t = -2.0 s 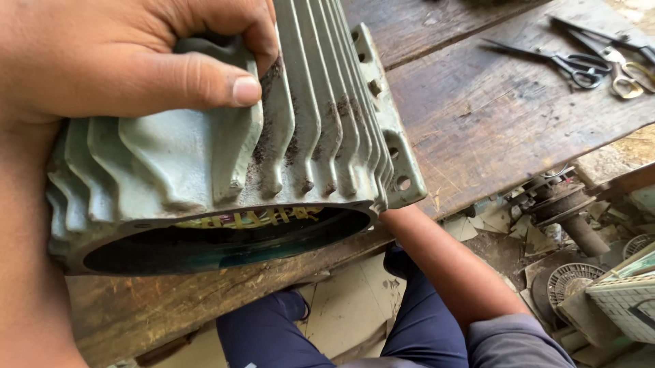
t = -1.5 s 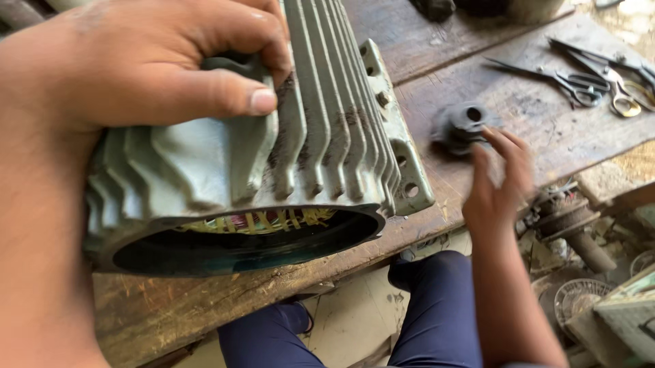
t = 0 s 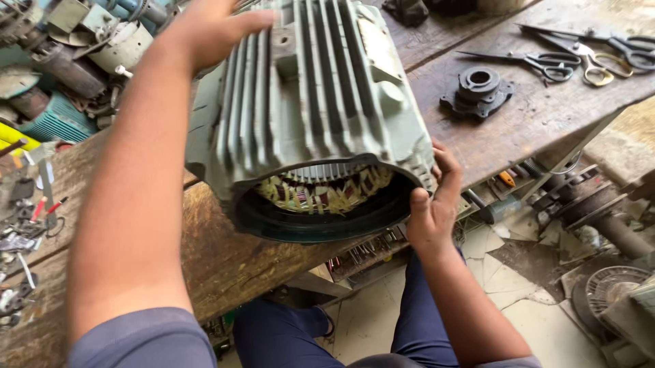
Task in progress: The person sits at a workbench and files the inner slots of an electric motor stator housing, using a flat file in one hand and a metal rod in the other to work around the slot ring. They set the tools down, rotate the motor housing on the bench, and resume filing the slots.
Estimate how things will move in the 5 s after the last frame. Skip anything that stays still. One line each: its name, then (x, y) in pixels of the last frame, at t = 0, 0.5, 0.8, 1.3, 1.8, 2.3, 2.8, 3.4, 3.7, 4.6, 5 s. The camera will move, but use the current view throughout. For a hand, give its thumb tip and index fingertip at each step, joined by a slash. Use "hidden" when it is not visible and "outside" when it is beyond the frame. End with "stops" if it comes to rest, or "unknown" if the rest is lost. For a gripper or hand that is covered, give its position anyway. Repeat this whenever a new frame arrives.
green finned motor stator housing: (312, 112) (333, 115) (333, 109) (311, 147) (237, 179) (241, 183) (239, 186) (234, 176) (227, 169) (238, 156) (246, 149)
left hand: (278, 21)/outside (246, 26)/(250, 43) (221, 55)/(231, 58) (177, 180)/(168, 167) (219, 319)/(153, 286) (193, 295)/(133, 264) (187, 286)/(129, 256) (172, 281)/(161, 260) (156, 293)/(154, 256) (227, 241)/(158, 237) (237, 242)/(164, 237)
right hand: (421, 193)/(436, 149) (459, 172)/(472, 132) (467, 162)/(477, 123) (498, 130)/(474, 104) (401, 132)/(381, 108) (378, 145)/(372, 126) (368, 135)/(362, 118) (364, 142)/(357, 108) (365, 154)/(363, 122) (344, 69)/(318, 76) (283, 64)/(273, 85)

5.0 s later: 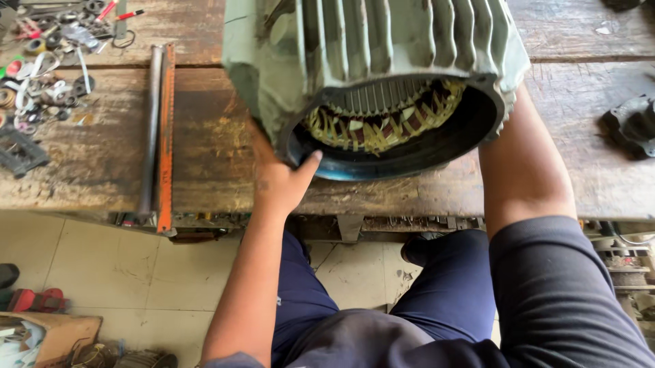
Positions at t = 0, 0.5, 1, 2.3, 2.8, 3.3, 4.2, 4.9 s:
green finned motor stator housing: (374, 61) (361, 67) (341, 88) (364, 122) (358, 88) (343, 89) (352, 86) (361, 107)
left hand: (317, 155)/(250, 112) (304, 166)/(277, 124) (189, 69)/(226, 40) (290, 146)/(233, 135) (269, 148)/(233, 140) (248, 128)/(212, 120) (222, 98)/(240, 74) (296, 247)/(362, 219)
right hand: outside outside/(419, 14) (484, 22)/(474, 11) unknown

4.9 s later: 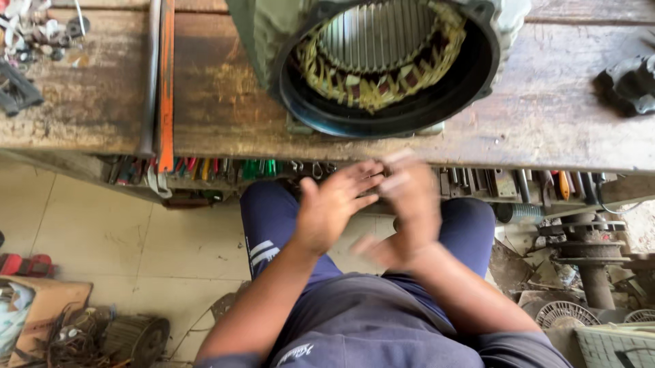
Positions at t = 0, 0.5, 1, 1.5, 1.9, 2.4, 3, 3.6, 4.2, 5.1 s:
orange saw blade (flat file): (167, 82) (167, 82) (168, 73) (177, 86) (191, 109) (228, 148) (221, 142) (215, 160) (209, 245) (360, 132)
steel rod: (150, 72) (150, 72) (154, 66) (168, 104) (183, 136) (226, 166) (267, 156) (304, 192) (376, 207) (427, 164)
left hand: (302, 180)/(366, 162) (272, 213)/(364, 186) (179, 129)/(150, 119) (190, 150)/(193, 153) (215, 178)/(216, 179) (258, 224)/(245, 190) (245, 210)/(233, 194) (220, 185)/(228, 188) (204, 313)/(209, 310) (358, 144)/(365, 157)
right hand: (364, 232)/(397, 175) (319, 261)/(320, 223) (307, 250)/(304, 231) (279, 242)/(274, 223) (235, 177)/(233, 154) (226, 194)/(244, 165) (271, 165)/(264, 162) (333, 239)/(335, 220) (397, 257)/(392, 235) (426, 219)/(438, 172)

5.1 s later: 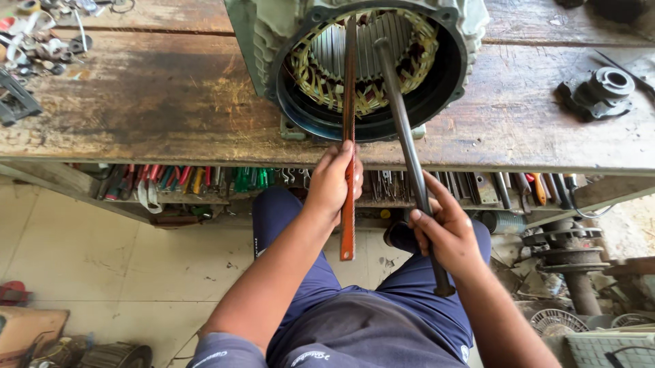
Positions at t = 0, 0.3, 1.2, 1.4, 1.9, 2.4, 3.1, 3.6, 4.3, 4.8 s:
orange saw blade (flat file): (349, 136) (352, 135) (353, 133) (352, 133) (352, 136) (353, 135) (362, 150) (364, 150) (361, 140) (362, 135)
steel rod: (411, 164) (410, 155) (401, 151) (400, 150) (402, 138) (402, 135) (397, 136) (410, 131) (390, 122) (399, 114)
left hand: (347, 147)/(354, 160) (349, 127)/(358, 148) (352, 125)/(359, 140) (349, 126)/(357, 142) (350, 127)/(358, 146) (351, 129)/(359, 147) (356, 140)/(367, 157) (361, 141)/(371, 158) (355, 127)/(367, 145) (356, 124)/(368, 141)
right hand: (414, 215)/(423, 173) (413, 204)/(419, 162) (407, 203)/(414, 161) (407, 204)/(415, 162) (410, 191)/(419, 149) (409, 186)/(418, 146) (411, 179)/(416, 141) (419, 173)/(425, 131) (402, 155)/(406, 118) (401, 143)/(403, 107)

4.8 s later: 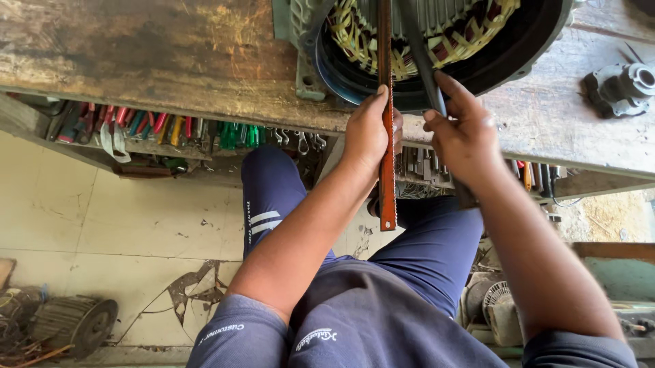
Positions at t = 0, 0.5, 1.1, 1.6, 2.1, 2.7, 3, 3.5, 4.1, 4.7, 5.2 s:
orange saw blade (flat file): (387, 102) (388, 99) (384, 103) (386, 95) (385, 131) (392, 111) (395, 104) (391, 107) (390, 121) (392, 119) (390, 112)
steel rod: (431, 84) (428, 82) (431, 94) (430, 87) (430, 103) (434, 121) (447, 118) (438, 119) (436, 118) (427, 107) (442, 99)
left hand: (382, 88)/(392, 110) (381, 83)/(391, 109) (380, 93)/(389, 116) (381, 84)/(390, 110) (381, 123)/(391, 143) (390, 97)/(400, 118) (393, 90)/(403, 112) (388, 93)/(397, 113) (387, 105)/(396, 126) stops
right hand: (427, 117)/(437, 77) (430, 113)/(440, 74) (431, 134)/(444, 90) (432, 123)/(444, 79) (436, 147)/(445, 105) (446, 174)/(452, 133) (452, 167)/(460, 125) (444, 167)/(454, 127) (446, 166)/(456, 127) (435, 150)/(442, 109) (440, 135)/(450, 94)

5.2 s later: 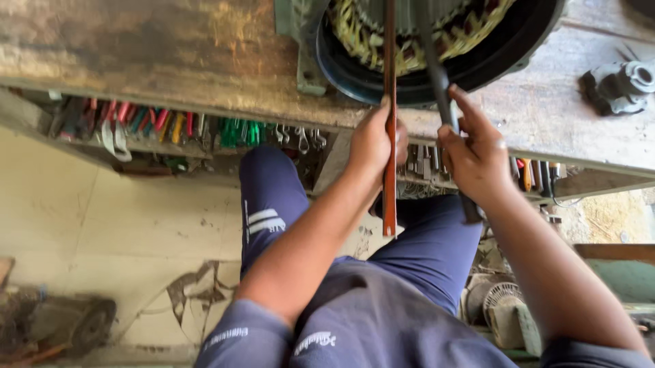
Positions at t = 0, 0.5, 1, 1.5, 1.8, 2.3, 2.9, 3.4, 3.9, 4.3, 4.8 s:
orange saw blade (flat file): (390, 107) (400, 102) (405, 111) (396, 109) (400, 105) (400, 106) (403, 105) (399, 112) (399, 90) (394, 99) (396, 94)
steel rod: (442, 94) (436, 79) (470, 77) (455, 83) (443, 78) (447, 77) (450, 76) (466, 91) (458, 110) (451, 101) (451, 84)
left hand: (386, 98)/(396, 120) (392, 82)/(402, 107) (400, 93)/(412, 112) (391, 94)/(400, 114) (390, 87)/(403, 108) (391, 85)/(402, 106) (391, 83)/(404, 107) (392, 96)/(408, 121) (398, 80)/(406, 101) (393, 90)/(402, 113) (390, 80)/(402, 107)
right hand: (441, 130)/(450, 90) (442, 104)/(449, 63) (469, 93)/(476, 53) (455, 111)/(464, 74) (447, 102)/(453, 62) (447, 92)/(453, 51) (449, 88)/(453, 49) (468, 105)/(469, 66) (464, 159)/(473, 115) (451, 143)/(469, 97) (445, 117)/(455, 78)

